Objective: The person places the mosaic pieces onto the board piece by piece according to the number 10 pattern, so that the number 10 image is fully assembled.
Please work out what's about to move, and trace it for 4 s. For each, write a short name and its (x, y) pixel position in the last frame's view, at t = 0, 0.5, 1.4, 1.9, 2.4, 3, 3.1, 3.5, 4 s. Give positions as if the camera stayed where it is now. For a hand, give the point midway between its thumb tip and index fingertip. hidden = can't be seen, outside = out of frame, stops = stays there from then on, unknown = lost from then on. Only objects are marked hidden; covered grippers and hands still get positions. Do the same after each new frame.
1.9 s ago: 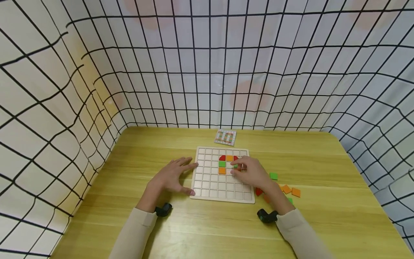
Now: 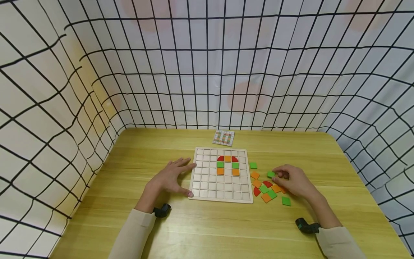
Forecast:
green square tile: (271, 175) (262, 173) (237, 179) stops
right hand: (276, 175) (268, 174) (242, 180) (241, 180) (244, 179) (258, 174) (260, 175) (268, 178) (269, 181)

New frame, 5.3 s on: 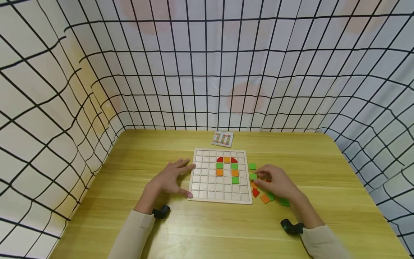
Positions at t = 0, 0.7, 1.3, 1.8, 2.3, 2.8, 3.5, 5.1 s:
green square tile: (253, 176) (224, 179) (219, 179) stops
right hand: (257, 177) (229, 180) (224, 180) (227, 178) (245, 168) (256, 165) (263, 166) (263, 172)

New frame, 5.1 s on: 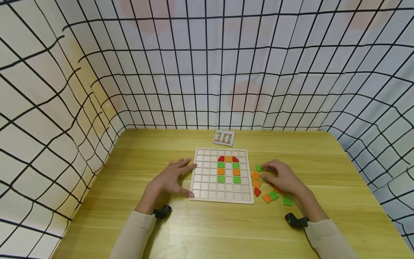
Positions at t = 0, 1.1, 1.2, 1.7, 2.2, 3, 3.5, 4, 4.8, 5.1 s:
red quarter-circle tile: hidden (268, 181) (267, 181) (265, 182) (265, 182) (248, 184) (240, 187) stops
right hand: (264, 172) (272, 179) (273, 179) (270, 182) (268, 183) (251, 185) (243, 188) (242, 188) (244, 186) (250, 183)

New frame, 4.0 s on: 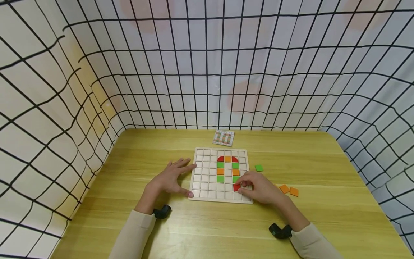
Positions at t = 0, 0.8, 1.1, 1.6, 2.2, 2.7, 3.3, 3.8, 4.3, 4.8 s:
orange square tile: (256, 184) (256, 184) (256, 184) (256, 184) (260, 182) (260, 180) (247, 179) (233, 184) (229, 187) (229, 187)
right hand: (241, 188) (243, 186) (250, 183) (263, 182) (265, 183) (265, 181) (251, 181) (238, 185) (234, 188) (234, 188)

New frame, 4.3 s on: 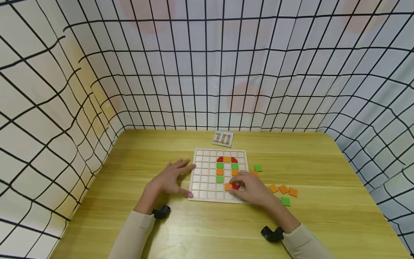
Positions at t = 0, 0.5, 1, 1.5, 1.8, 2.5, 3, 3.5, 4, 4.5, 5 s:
red quarter-circle tile: (256, 193) (256, 193) (256, 193) (256, 193) (256, 192) (257, 186) (251, 181) (231, 181) (220, 185) stops
right hand: (234, 188) (233, 188) (240, 184) (255, 185) (259, 189) (260, 187) (254, 183) (234, 183) (224, 187) stops

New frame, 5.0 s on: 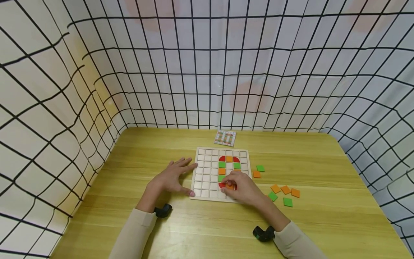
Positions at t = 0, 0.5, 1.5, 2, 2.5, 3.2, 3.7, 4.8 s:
orange square tile: (257, 174) (257, 174) (257, 175) (257, 175) (247, 166) (213, 158) (201, 157) (201, 157)
right hand: (226, 187) (241, 178) (260, 176) (261, 176) (250, 168) (217, 160) (207, 157) (216, 157)

